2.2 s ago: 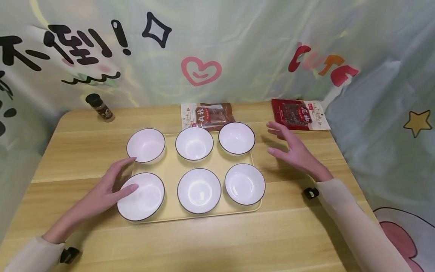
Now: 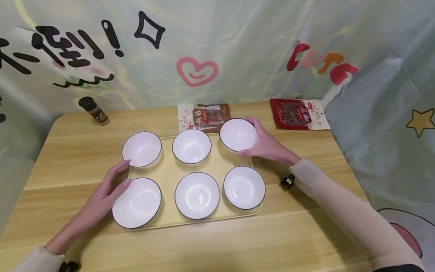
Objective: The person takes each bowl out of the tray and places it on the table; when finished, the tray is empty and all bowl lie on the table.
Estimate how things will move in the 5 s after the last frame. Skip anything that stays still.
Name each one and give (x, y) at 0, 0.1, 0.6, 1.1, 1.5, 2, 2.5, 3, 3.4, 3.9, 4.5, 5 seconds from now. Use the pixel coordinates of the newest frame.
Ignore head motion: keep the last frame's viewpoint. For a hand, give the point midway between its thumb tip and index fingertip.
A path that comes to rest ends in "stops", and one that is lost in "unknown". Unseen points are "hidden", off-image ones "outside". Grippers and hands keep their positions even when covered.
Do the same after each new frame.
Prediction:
white bowl with black rim: (238, 136) (239, 136) (249, 132) (262, 133) (269, 134) (266, 133) stops
right hand: (244, 135) (245, 134) (255, 131) (269, 131) (275, 131) (271, 132) (270, 132) (280, 124) (284, 126) (277, 144) (259, 174) (251, 186)

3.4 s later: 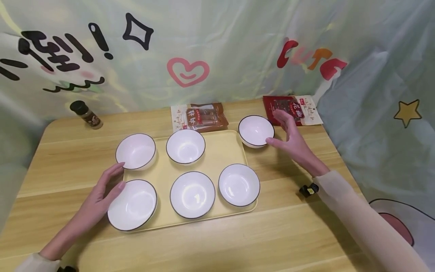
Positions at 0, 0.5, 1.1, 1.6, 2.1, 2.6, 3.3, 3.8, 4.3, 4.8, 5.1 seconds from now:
white bowl with black rim: (239, 185) (239, 185) (239, 185) (239, 185) (239, 185) (239, 185) (243, 180) (254, 167) (268, 148) (286, 131) (294, 126)
right hand: (276, 123) (270, 141) (252, 171) (245, 184) (243, 187) (243, 186) (248, 181) (259, 168) (274, 148) (293, 130) (302, 125)

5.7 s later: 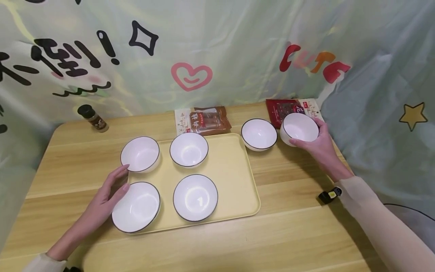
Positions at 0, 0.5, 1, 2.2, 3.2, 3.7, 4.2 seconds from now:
right hand: (308, 127) (303, 129) (303, 130) (313, 121) (286, 114) (256, 118) (228, 128)

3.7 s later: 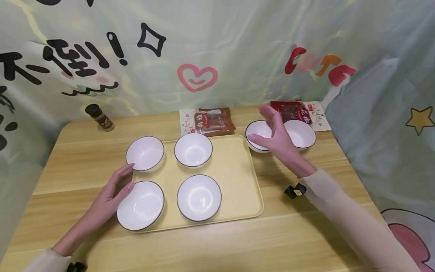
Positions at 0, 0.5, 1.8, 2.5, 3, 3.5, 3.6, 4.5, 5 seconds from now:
white bowl with black rim: (193, 151) (193, 151) (193, 151) (193, 151) (195, 150) (203, 142) (205, 140) (243, 119) (273, 110)
right hand: (260, 119) (233, 129) (199, 149) (198, 148) (200, 148) (208, 140) (210, 139) (249, 117) (280, 106)

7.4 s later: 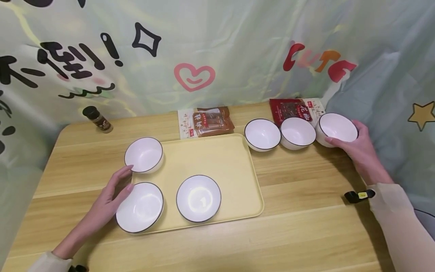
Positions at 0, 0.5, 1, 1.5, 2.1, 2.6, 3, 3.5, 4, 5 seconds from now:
right hand: (346, 128) (342, 131) (341, 131) (351, 124) (341, 119) (304, 121) (272, 133) (236, 159) (214, 188) (203, 199)

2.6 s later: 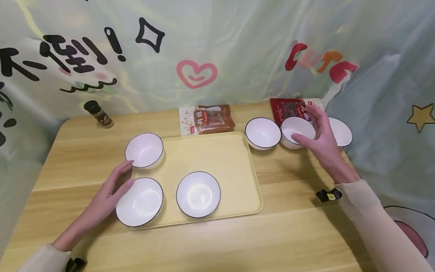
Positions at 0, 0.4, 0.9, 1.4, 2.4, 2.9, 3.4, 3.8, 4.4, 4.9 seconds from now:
white bowl with black rim: (198, 194) (198, 194) (198, 194) (198, 194) (198, 195) (198, 194) (207, 179) (219, 165) (245, 150) (268, 149)
right hand: (305, 120) (273, 131) (237, 156) (214, 185) (203, 196) (203, 195) (212, 180) (225, 166) (251, 151) (276, 148)

